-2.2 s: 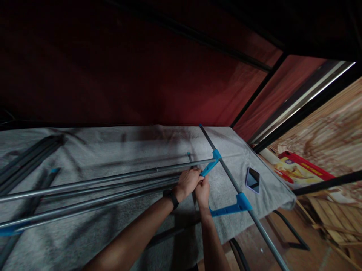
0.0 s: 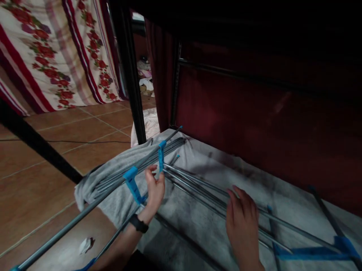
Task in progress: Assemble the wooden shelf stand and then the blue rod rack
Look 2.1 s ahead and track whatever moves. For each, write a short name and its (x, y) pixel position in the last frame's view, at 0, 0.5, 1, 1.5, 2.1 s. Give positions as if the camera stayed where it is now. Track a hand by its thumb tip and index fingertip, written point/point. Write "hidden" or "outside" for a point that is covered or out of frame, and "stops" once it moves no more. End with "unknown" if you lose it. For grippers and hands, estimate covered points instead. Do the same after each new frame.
rack frame of gray poles with blue connectors: (162, 154) (161, 149) (163, 147) stops
long gray metal rod: (226, 194) (218, 181) (219, 182) (219, 182) (224, 183)
left hand: (162, 172)/(156, 166) (164, 159)/(158, 146) (164, 153)/(165, 146) (166, 153)/(166, 147) (167, 155)/(163, 146)
right hand: (231, 204)/(228, 191) (221, 189)/(217, 182) (221, 189)/(218, 180) (222, 188)/(218, 179) (224, 195)/(219, 181)

